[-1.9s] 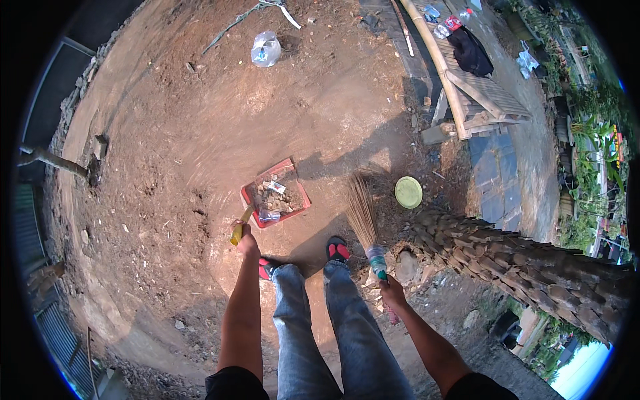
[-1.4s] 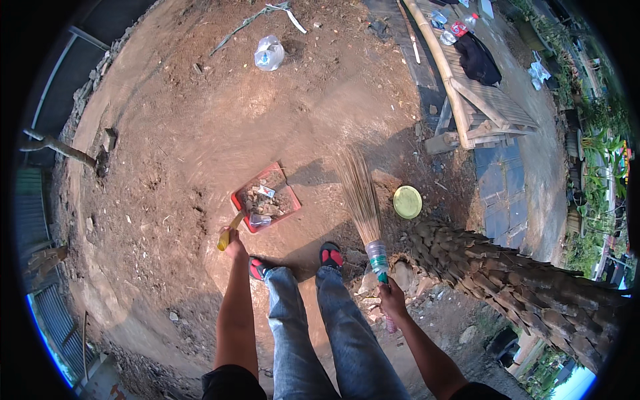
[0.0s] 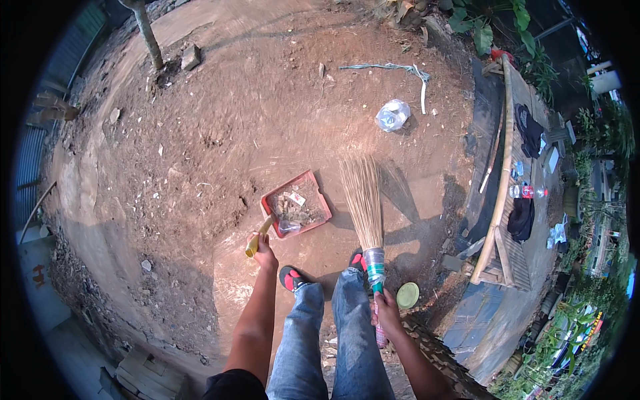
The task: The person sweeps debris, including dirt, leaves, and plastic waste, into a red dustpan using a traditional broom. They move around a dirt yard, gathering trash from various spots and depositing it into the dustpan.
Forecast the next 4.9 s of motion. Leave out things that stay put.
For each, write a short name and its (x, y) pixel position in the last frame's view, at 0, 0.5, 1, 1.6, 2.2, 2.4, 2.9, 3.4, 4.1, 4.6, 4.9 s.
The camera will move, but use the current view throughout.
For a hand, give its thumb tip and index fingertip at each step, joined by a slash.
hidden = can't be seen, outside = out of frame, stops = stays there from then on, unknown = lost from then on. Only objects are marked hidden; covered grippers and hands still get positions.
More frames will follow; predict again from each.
red dustpan with yellow handle: (295, 206) (316, 155) (317, 142) (303, 135) (282, 127) (271, 131) (257, 127) (260, 117) (298, 72) (276, 79) (274, 81)
stick broom with wrapped handle: (369, 232) (429, 154) (393, 162) (382, 165) (378, 145) (338, 147) (362, 102) (370, 88) (372, 83) (387, 87) (351, 84)
crumpled clear plastic bag: (393, 115) (391, 114) (310, 154) (297, 151) (283, 138) (273, 143) (258, 139) (256, 130) (294, 85) (271, 87) (271, 88)
blue-green string with white strip: (402, 69) (402, 69) (402, 69) (402, 69) (402, 69) (402, 69) (402, 69) (402, 69) (345, 55) (335, 56) (324, 44)
left hand: (261, 234)/(257, 233) (285, 186)/(279, 186) (287, 168)/(281, 168) (272, 163)/(267, 163) (254, 158)/(248, 159) (247, 160)/(241, 161) (229, 158)/(225, 159) (229, 151)/(224, 151) (263, 93)/(258, 93) (244, 97)/(239, 95) (240, 98)/(235, 97)
right hand: (376, 293)/(375, 296) (434, 195)/(434, 199) (435, 213)/(432, 212) (420, 208)/(419, 210) (399, 186)/(401, 190) (383, 191)/(384, 194) (384, 135)/(384, 138) (409, 129)/(409, 130) (417, 120)/(414, 123) (400, 117)/(401, 121) (397, 111)/(396, 117)

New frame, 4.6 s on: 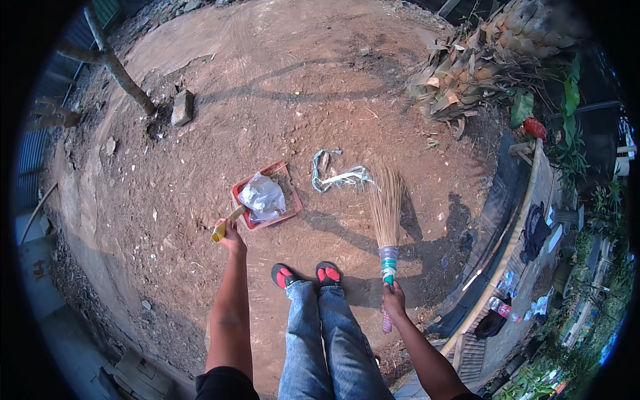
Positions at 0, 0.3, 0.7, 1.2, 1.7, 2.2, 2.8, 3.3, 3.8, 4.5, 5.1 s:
red dustpan with yellow handle: (266, 197) (265, 197) (266, 197) (264, 198) (263, 199) (249, 207) (252, 210) (240, 214) (206, 252) (178, 261) (182, 252)
stick broom with wrapped handle: (387, 236) (343, 245) (389, 231) (308, 267) (312, 296) (331, 269) (338, 246) (278, 289) (217, 274) (191, 271) (238, 260)
crumpled clear plastic bag: (262, 196) (261, 197) (260, 197) (243, 195) (248, 200) (242, 209) (276, 189) (209, 220) (174, 253) (147, 264) (143, 261)
blue-green string with white strip: (338, 176) (325, 173) (339, 168) (283, 176) (282, 195) (267, 209) (298, 207) (241, 215) (195, 231) (152, 248) (167, 247)
left hand: (230, 220)/(224, 220) (226, 219)/(220, 218) (226, 221)/(221, 219) (225, 222)/(219, 221) (222, 225)/(217, 225) (212, 233)/(207, 232) (213, 239)/(209, 239) (200, 260)/(196, 261) (177, 287)/(175, 288) (158, 285)/(157, 286) (171, 270)/(187, 263)
right hand: (386, 285)/(386, 286) (377, 306)/(375, 306) (389, 285)/(389, 286) (357, 334)/(355, 325) (376, 362)/(372, 358) (377, 340)/(378, 331) (358, 300)/(358, 302) (346, 349)/(345, 339) (315, 349)/(314, 325) (237, 332)/(239, 322) (290, 322)/(293, 305)

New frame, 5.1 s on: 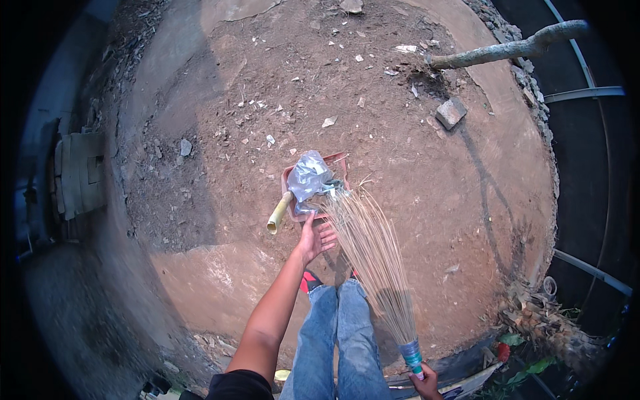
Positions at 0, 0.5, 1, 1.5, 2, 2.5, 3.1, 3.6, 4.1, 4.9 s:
red dustpan with yellow handle: (314, 190) (314, 190) (314, 190) (314, 190) (315, 194) (299, 188) (240, 182) (176, 146) (195, 132) (270, 146)
stick broom with wrapped handle: (385, 287) (394, 301) (435, 324) (422, 297) (423, 279) (430, 253) (395, 249) (231, 145) (318, 181) (292, 228)
crumpled clear plastic bag: (309, 176) (309, 176) (309, 176) (309, 176) (307, 179) (275, 175) (201, 164) (116, 130) (149, 106) (254, 116)
blue-green string with white strip: (333, 187) (352, 181) (327, 169) (345, 182) (350, 189) (347, 179) (340, 176) (340, 176) (340, 176) (317, 146)
left hand: (313, 212)/(330, 224) (348, 183)/(350, 185) (326, 182)/(316, 178) (314, 220)/(283, 220) (275, 208)/(273, 207) (233, 215)/(234, 214) (180, 199)/(181, 199) (111, 175)/(113, 177) (134, 148)/(135, 149) (223, 135)/(222, 135)
right hand: (410, 375)/(414, 364) (416, 384)/(420, 378) (431, 390)/(437, 385) (420, 373)/(424, 368) (422, 353)/(424, 352) (433, 329)/(434, 329) (390, 320)/(393, 324) (251, 244)/(262, 248) (303, 264)/(306, 271) (274, 296)/(274, 303)

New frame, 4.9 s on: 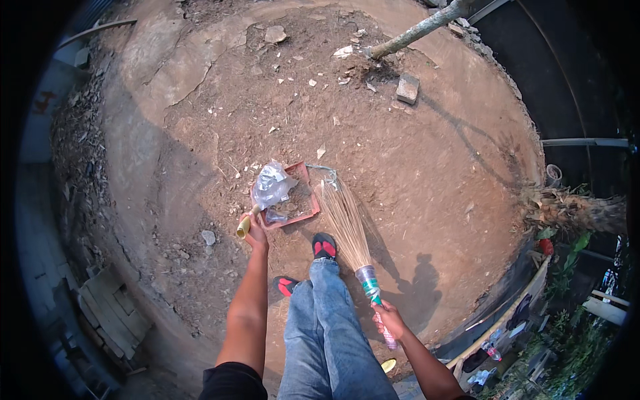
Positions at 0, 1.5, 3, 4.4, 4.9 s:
red dustpan with yellow handle: (286, 197) (155, 212) (36, 169) hidden hidden
stick broom with wrapped handle: (356, 252) (158, 304) (40, 134) hidden hidden
crumpled clear plastic bag: (272, 185) (147, 214) (48, 178) (44, 127) (44, 127)
blue-green string with white strip: (328, 178) (179, 198) (66, 157) hidden hidden
left hand: (251, 213)/(250, 213) (130, 269)/(134, 263) (29, 200)/(35, 203) unknown
right hand: (374, 304)/(376, 309) (267, 374)/(260, 356) (38, 142)/(40, 142) unknown

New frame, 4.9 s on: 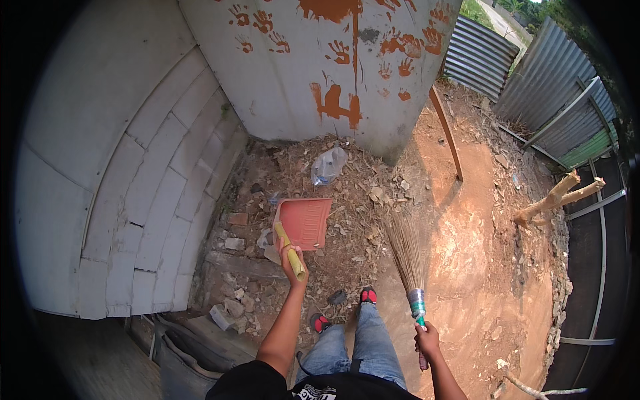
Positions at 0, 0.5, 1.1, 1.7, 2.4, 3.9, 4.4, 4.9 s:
red dustpan with yellow handle: (301, 225) (355, 299) (405, 376) outside outside outside outside outside
stick broom with wrapped handle: (412, 279) (409, 340) outside outside outside outside outside outside
left hand: (298, 247)/(294, 247) (331, 286)/(329, 283) (413, 364)/(401, 356) (461, 394)/(453, 395) outside outside outside outside
right hand: (416, 325)/(417, 328) (389, 379)/(386, 382) outside outside outside outside unknown

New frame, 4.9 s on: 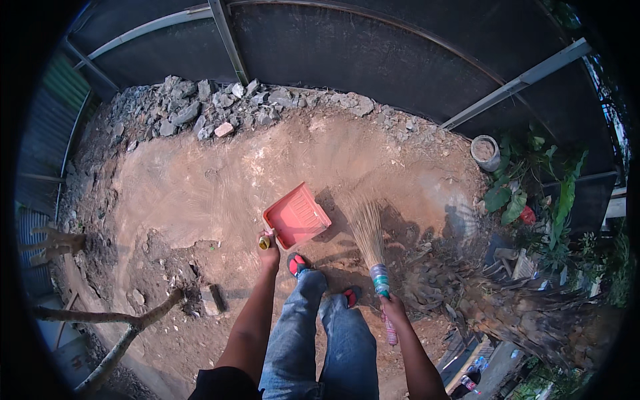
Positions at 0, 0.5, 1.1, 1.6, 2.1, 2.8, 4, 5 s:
red dustpan with yellow handle: (296, 217) (298, 194) (291, 199) (282, 197) (283, 198) (283, 204) (261, 247) (255, 291)
stick broom with wrapped handle: (375, 258) (384, 214) (377, 225) (334, 244) (355, 246) (370, 217) (338, 271) (344, 290)
left hand: (271, 233)/(269, 235) (291, 203)/(286, 203) (275, 212)/(273, 213) (270, 212)/(267, 214) (269, 214)/(265, 215) (267, 221)/(265, 222) (243, 264)/(242, 264) (242, 311)/(241, 311)
right hand: (381, 296)/(381, 300) (389, 244)/(392, 245) (389, 264)/(392, 263) (363, 282)/(367, 281) (360, 283)/(363, 284) (375, 251)/(380, 251) (354, 311)/(358, 310) (359, 321)/(364, 319)

